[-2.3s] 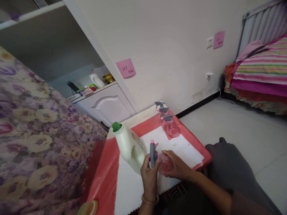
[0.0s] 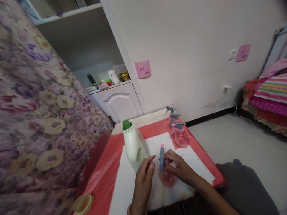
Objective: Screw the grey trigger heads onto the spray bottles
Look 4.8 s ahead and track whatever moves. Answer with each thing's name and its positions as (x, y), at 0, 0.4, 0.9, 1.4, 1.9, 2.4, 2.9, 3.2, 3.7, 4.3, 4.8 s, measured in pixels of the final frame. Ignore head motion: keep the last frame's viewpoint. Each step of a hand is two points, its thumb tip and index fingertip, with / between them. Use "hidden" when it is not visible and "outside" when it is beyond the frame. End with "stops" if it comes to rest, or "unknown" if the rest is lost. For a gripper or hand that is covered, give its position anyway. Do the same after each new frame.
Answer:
left hand: (155, 164)/(156, 158) (164, 161)/(163, 162) (164, 162)/(163, 161) (165, 162)/(163, 161) (165, 163)/(164, 161) (166, 163)/(164, 161) (165, 162)/(164, 161) (165, 162)/(163, 161) (165, 162)/(163, 161) (165, 163)/(164, 162) (157, 164)/(161, 161)
right hand: (162, 169)/(161, 165) (162, 168)/(164, 166) (163, 170)/(162, 164) (163, 168)/(162, 165) (163, 167)/(164, 163) (162, 169)/(162, 162) (163, 169)/(162, 163) (163, 169)/(163, 162) (164, 170)/(162, 163) (164, 169)/(164, 164) (169, 185)/(166, 160)

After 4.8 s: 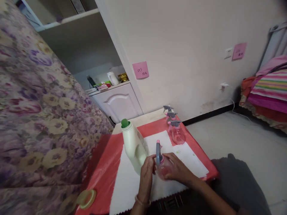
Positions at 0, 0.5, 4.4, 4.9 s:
pink translucent spray bottle: (164, 169) (165, 169) (112, 138) (112, 138)
grey and pink trigger head: (158, 152) (158, 153) (106, 128) (106, 128)
left hand: (153, 159)/(157, 157) (168, 175)/(158, 159) (120, 149)/(116, 147) (131, 170)/(127, 163)

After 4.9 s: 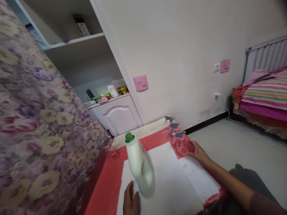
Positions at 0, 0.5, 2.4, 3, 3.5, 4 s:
pink translucent spray bottle: (183, 148) (183, 148) hidden (177, 183) (174, 190) (174, 191)
grey and pink trigger head: (179, 134) (179, 136) hidden (169, 169) (165, 170) (166, 173)
left hand: (137, 191)/(131, 183) (138, 194)/(135, 185) (137, 202)/(133, 198) (165, 184)/(163, 179) (159, 171)/(159, 167) (161, 171)/(160, 164)
right hand: (186, 152)/(187, 141) (183, 152)/(182, 138) unknown

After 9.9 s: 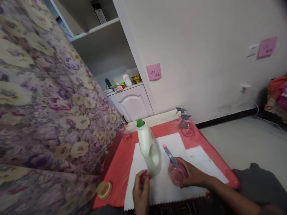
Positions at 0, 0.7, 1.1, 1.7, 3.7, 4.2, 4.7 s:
left hand: (148, 175)/(145, 170) (174, 163)/(172, 159) (175, 165)/(172, 157) (175, 164)/(171, 160) (177, 164)/(172, 160) stops

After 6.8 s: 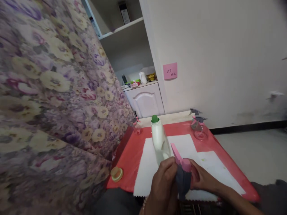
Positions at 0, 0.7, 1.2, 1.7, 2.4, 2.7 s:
pink translucent spray bottle: (193, 174) (190, 174) (183, 165) (175, 128) (167, 114) (167, 113)
grey and pink trigger head: (183, 176) (147, 160) (146, 160) stops
left hand: (175, 181)/(181, 166) (140, 166)/(146, 161) (139, 167)/(145, 160) (138, 169)/(145, 162) (137, 167)/(145, 161) (139, 167)/(145, 161)
right hand: (191, 189)/(183, 161) (193, 186)/(189, 162) (181, 173)/(184, 152) (173, 134)/(172, 120) (173, 120)/(165, 108) (173, 118)/(164, 107)

